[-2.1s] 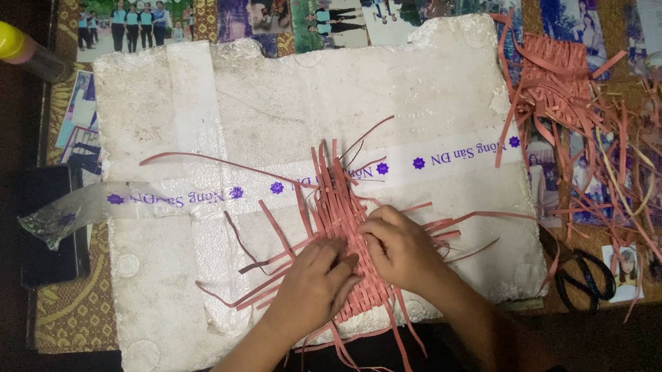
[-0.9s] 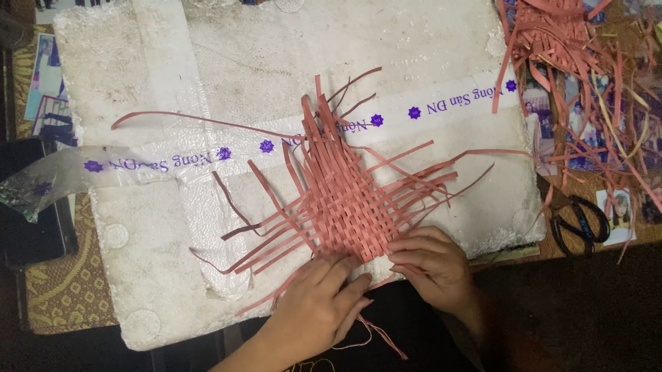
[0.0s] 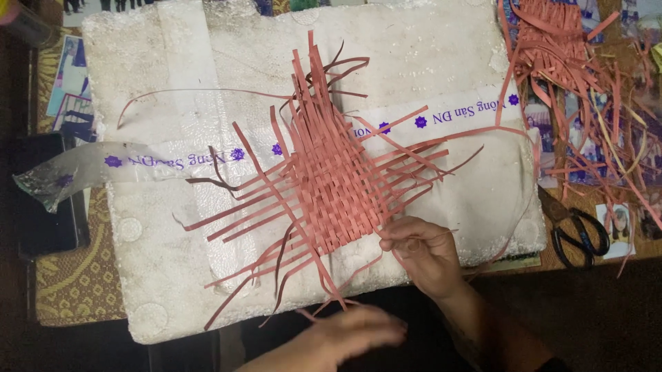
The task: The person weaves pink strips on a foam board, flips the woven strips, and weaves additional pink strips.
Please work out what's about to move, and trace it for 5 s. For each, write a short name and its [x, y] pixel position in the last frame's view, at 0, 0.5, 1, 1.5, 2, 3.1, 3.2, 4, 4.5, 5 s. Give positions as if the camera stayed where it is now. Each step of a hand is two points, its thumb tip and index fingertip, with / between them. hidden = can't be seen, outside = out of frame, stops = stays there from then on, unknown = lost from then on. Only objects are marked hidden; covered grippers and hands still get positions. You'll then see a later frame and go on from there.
large woven pink strip mat with loose ends: [335, 191] [355, 183] [348, 181] [347, 170] [375, 160] [358, 194] stops
left hand: [376, 368]/[401, 340] [359, 241]/[377, 241] [356, 231]/[365, 241] [359, 222]/[376, 223] [377, 272]/[366, 221] [302, 271]/[315, 255] [299, 274]/[309, 261] [321, 272]/[321, 255] [322, 278]/[322, 255] [313, 287]/[323, 269]
right hand: [411, 244]/[391, 234] [382, 298]/[387, 267] [387, 266]/[385, 260] [394, 242]/[395, 233] [421, 251]/[406, 237] [392, 273]/[388, 267] [387, 272]/[384, 267] [355, 304]/[335, 294] [363, 297]/[355, 281] [439, 260]/[425, 253]

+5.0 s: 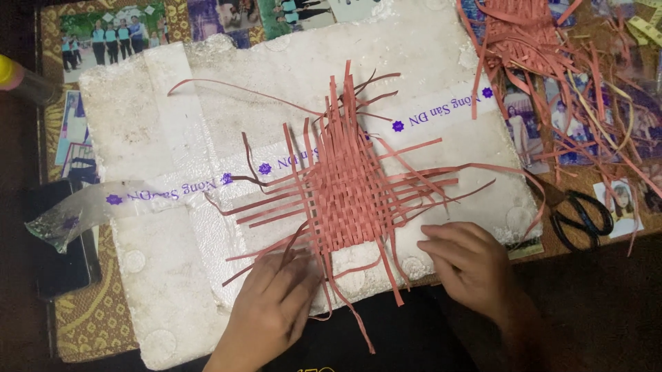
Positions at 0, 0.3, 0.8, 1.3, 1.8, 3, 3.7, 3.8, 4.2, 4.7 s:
large woven pink strip mat with loose ends: [344, 196] [352, 195] [350, 183] [354, 181] [353, 185] [360, 187] [393, 168] [400, 167] [369, 167] [366, 168]
left hand: [312, 289]/[319, 271] [339, 283]/[351, 263] [362, 256]/[381, 225] [375, 249]/[381, 220] [377, 245]/[379, 229] [384, 273]/[383, 240] [383, 198]/[383, 180] [385, 202]/[384, 186] [360, 198]/[350, 186] [359, 197]/[355, 186]
right hand: [435, 251]/[419, 245] [411, 239]/[403, 228] [396, 259]/[390, 247] [399, 252]/[393, 243] [392, 250]/[393, 243] [429, 224]/[415, 226] [418, 224]/[407, 231] [419, 223]/[410, 230] [419, 219]/[407, 227] [398, 201]/[391, 222]

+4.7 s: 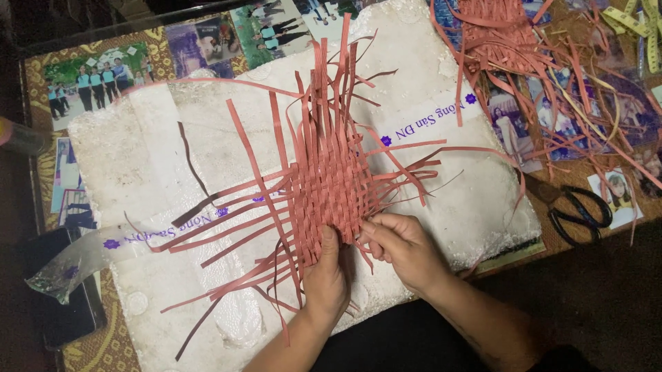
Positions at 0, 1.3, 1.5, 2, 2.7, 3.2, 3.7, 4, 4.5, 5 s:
left hand: [324, 225]/[325, 210] [326, 236]/[338, 207] [328, 236]/[344, 210] [321, 235]/[344, 216] [332, 235]/[331, 206] [322, 233]/[340, 217] [325, 234]/[332, 210] [328, 237]/[326, 207] [319, 238]/[321, 209] [331, 239]/[338, 211]
right hand: [366, 224]/[362, 246] [360, 230]/[361, 250] [361, 230]/[360, 249] [362, 239]/[360, 245] [360, 233]/[364, 247] [358, 234]/[359, 248] [357, 231]/[361, 245] [360, 229]/[363, 242] [348, 247]/[354, 251] [363, 242]/[369, 257]

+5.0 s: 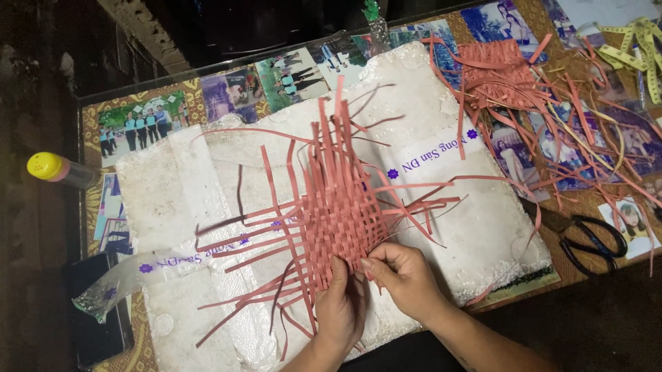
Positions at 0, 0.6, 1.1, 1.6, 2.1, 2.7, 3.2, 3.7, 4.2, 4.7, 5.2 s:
large woven pink strip mat with loose ends: [339, 217] [339, 217] [338, 224] [340, 228] [343, 227] [327, 224] [334, 220] [335, 220] [326, 214] [328, 210] [350, 151]
left hand: [334, 258]/[341, 233] [341, 257]/[352, 241] [350, 256]/[345, 232] [354, 262]/[343, 239] [356, 261]/[369, 265] [333, 259]/[318, 236] [337, 256]/[322, 235] [338, 256]/[325, 232] [336, 248]/[341, 263] [327, 239]/[330, 217] [381, 264]/[370, 226]
right hand: [363, 261]/[369, 276] [367, 242]/[363, 218] [367, 234]/[366, 235] [372, 205]/[369, 210] [368, 217]/[368, 196] [347, 271]/[357, 273] [354, 265]/[367, 274] [353, 279]/[360, 277] [368, 284]/[357, 284] [361, 271]/[362, 264] [392, 207]/[389, 209]

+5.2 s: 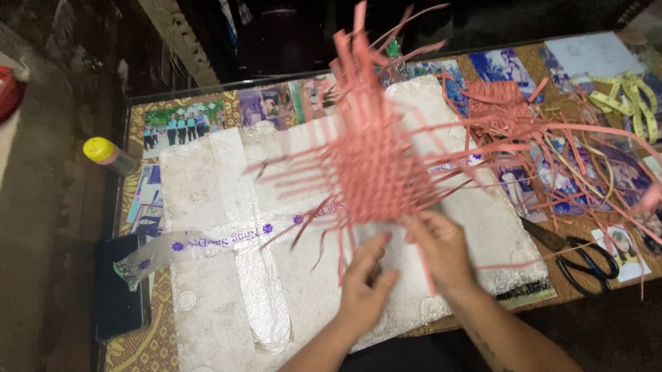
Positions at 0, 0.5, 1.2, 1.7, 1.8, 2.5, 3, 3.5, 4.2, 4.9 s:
large woven pink strip mat with loose ends: [372, 167] [355, 188] [343, 190] [335, 184] [340, 183] [323, 187] [349, 192] [358, 200] [362, 201] [361, 195]
left hand: [396, 269]/[387, 235] [414, 251]/[394, 203] [342, 251]/[366, 255] [349, 238]/[368, 249] [351, 239]/[367, 247] [341, 236]/[347, 239] [358, 245]/[362, 234] [362, 255]/[366, 240] [362, 254]/[363, 237] [362, 250]/[360, 243]
right hand: [406, 220]/[403, 222] [413, 202]/[403, 188] [398, 271]/[388, 258] [406, 269]/[426, 214] [412, 266]/[426, 215] [428, 277]/[433, 266] [409, 285]/[398, 271] [384, 262]/[392, 253] [396, 292]/[382, 296] [389, 259]/[381, 259]

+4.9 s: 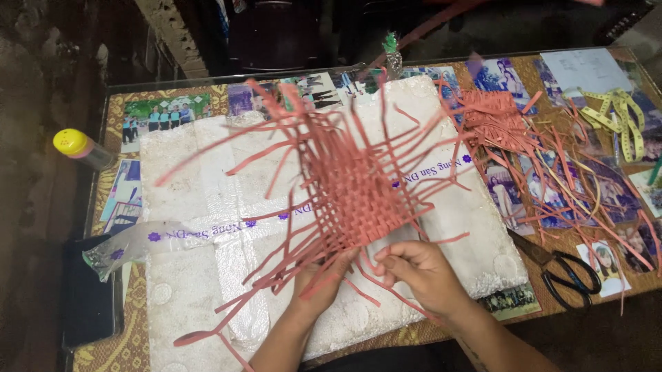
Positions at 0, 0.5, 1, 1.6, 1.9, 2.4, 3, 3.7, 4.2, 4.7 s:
large woven pink strip mat with loose ends: [358, 194] [355, 196] [346, 194] [347, 191] [347, 193] [353, 193] [350, 194] [345, 195] stops
left hand: [356, 250]/[354, 243] [353, 248]/[350, 233] [349, 240]/[347, 228] [333, 232]/[339, 236] [335, 232]/[345, 250] [334, 233]/[344, 232] [336, 231]/[352, 238] [340, 235]/[353, 267] [332, 230]/[332, 225] [336, 233]/[342, 233]
right hand: [384, 260]/[376, 260] [379, 263]/[369, 262] [358, 243]/[355, 245] [343, 238]/[342, 247] [345, 237]/[345, 251] [347, 238]/[349, 252] [348, 239]/[352, 254] [348, 240]/[347, 250] [345, 256]/[343, 257] [350, 249]/[350, 255]

